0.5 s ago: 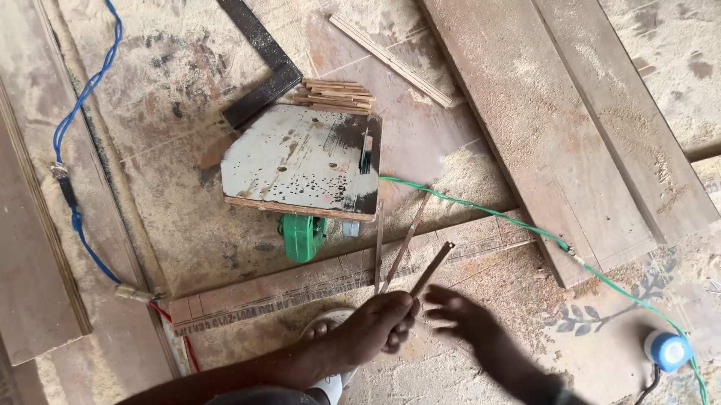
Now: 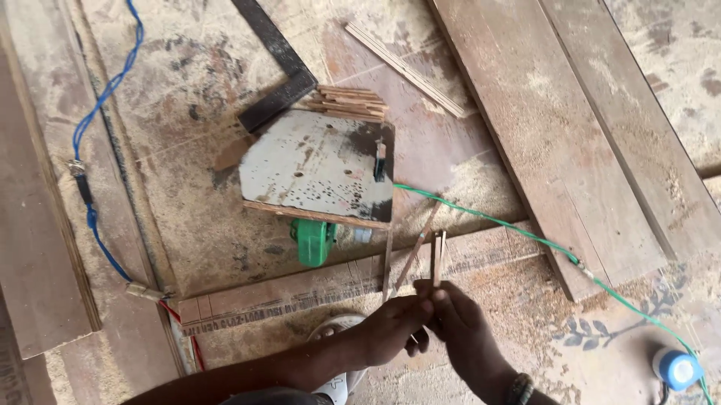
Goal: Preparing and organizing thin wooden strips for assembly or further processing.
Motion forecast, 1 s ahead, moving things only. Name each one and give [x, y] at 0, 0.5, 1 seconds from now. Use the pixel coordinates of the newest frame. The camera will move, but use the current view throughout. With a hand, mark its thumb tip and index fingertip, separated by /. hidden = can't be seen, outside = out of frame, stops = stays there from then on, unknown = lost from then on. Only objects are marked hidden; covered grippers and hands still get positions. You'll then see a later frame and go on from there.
bunch of thin wooden strips: [436, 276] [469, 159] [403, 129]
left hand: [426, 305]/[432, 325] [328, 268]/[304, 242] [342, 244]/[332, 240]
right hand: [441, 291]/[418, 296] [481, 170]/[475, 175] [420, 130]/[416, 136]

